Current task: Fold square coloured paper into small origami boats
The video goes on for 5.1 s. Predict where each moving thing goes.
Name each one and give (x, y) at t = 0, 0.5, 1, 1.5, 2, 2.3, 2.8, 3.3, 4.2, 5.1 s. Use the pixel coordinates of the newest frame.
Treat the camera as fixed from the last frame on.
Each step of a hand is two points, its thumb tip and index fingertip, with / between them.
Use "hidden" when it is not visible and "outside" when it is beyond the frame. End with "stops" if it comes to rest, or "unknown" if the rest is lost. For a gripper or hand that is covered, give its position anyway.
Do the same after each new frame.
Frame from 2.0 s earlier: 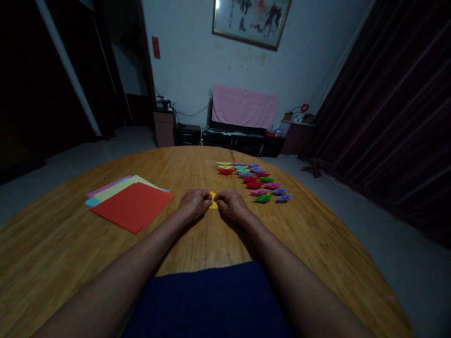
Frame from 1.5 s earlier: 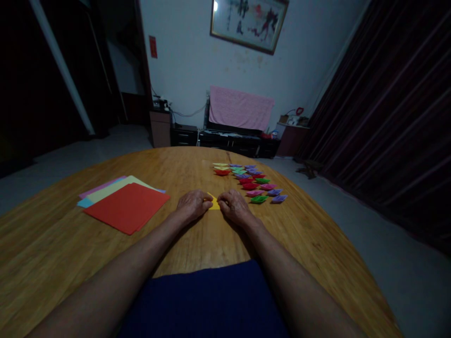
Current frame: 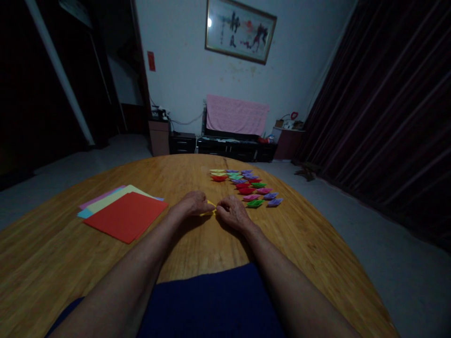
yellow folded paper: (211, 208) (210, 210) (208, 201) (211, 194) (211, 195) (209, 199) (210, 203) stops
left hand: (212, 207)/(206, 210) (205, 201)/(202, 204) (203, 194)/(202, 197) (206, 192)/(204, 187) (206, 202)/(211, 196) (205, 201)/(205, 202) (201, 209)/(203, 212) (204, 209)/(203, 215) (199, 211)/(196, 217) (199, 209)/(195, 213)
right hand: (219, 207)/(218, 210) (214, 215)/(215, 207) (215, 210)/(217, 196) (213, 195)/(212, 197) (217, 198)/(216, 198) (211, 203)/(213, 203) (216, 210)/(213, 210) (221, 208)/(218, 212) (216, 209)/(215, 213) (217, 206)/(219, 212)

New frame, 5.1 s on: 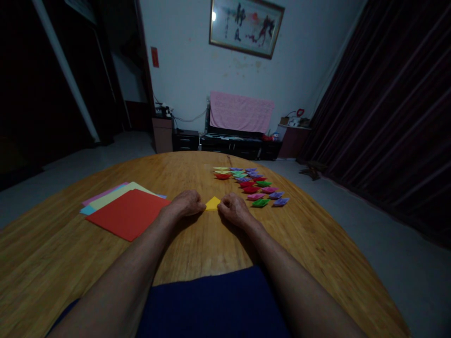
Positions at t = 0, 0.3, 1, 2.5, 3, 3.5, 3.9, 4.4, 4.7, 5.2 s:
left hand: (203, 208)/(198, 212) (202, 208)/(198, 213) (202, 209)/(198, 212) (200, 209)/(202, 213) (202, 210)/(206, 212) (208, 210)/(204, 212) (193, 214)/(193, 214) (208, 208)/(209, 211) (207, 208)/(209, 211) (212, 207)/(210, 208)
right hand: (221, 205)/(223, 211) (222, 205)/(223, 211) (224, 205)/(221, 211) (214, 206)/(217, 208) (219, 206)/(216, 207) (219, 206)/(216, 207) (217, 206)/(214, 207) (222, 206)/(219, 207) (227, 205)/(225, 211) (227, 206)/(226, 210)

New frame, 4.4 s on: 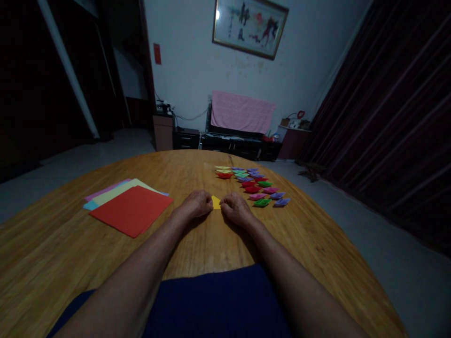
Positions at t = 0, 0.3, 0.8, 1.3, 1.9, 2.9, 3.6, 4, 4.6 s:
yellow folded paper: (216, 203) (217, 203) (218, 203) (217, 203) (217, 203) (216, 203) (214, 201) (216, 191) (225, 199)
right hand: (224, 205)/(221, 206) (229, 203)/(227, 209) (229, 204)/(228, 208) (228, 205)/(225, 207) (230, 205)/(224, 205) (227, 207)/(226, 205) (225, 207)/(224, 202) (227, 193)/(227, 190) (230, 183)/(229, 190)

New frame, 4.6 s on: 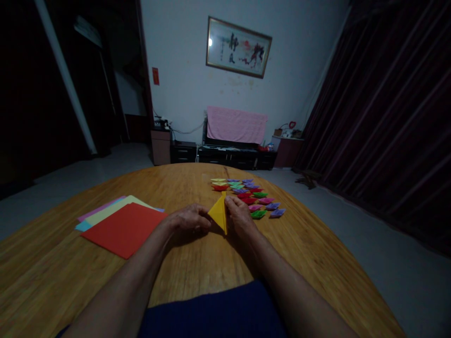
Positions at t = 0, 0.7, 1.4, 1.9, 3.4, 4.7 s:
yellow folded paper: (220, 213) (215, 225) (218, 229) (214, 226) (218, 228) (222, 226)
left hand: (213, 228)/(217, 224) (216, 208)/(210, 208) (214, 214)/(212, 212) unknown
right hand: (224, 197)/(224, 204) (213, 208)/(211, 212) (216, 213)/(216, 216) (210, 216)/(211, 210) (214, 212)/(216, 218) (221, 207)/(221, 211)

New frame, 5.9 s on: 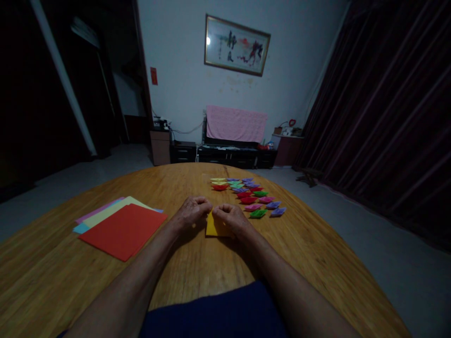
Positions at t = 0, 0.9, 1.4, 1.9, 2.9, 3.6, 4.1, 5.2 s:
yellow folded paper: (214, 226) (213, 203) (219, 202) (219, 207) (213, 210) (215, 215) (219, 214) (219, 219)
left hand: (212, 211)/(208, 212) (204, 193)/(199, 197) (209, 196)/(205, 199) (205, 199)/(201, 201) (214, 197)/(210, 201) (215, 203)/(212, 205) stops
right hand: (213, 211)/(214, 216) (225, 198)/(223, 200) (227, 197)/(226, 201) (221, 207)/(216, 196) (222, 212)/(210, 210) (217, 203)/(213, 208) (220, 203)/(219, 210) (218, 205)/(217, 210)

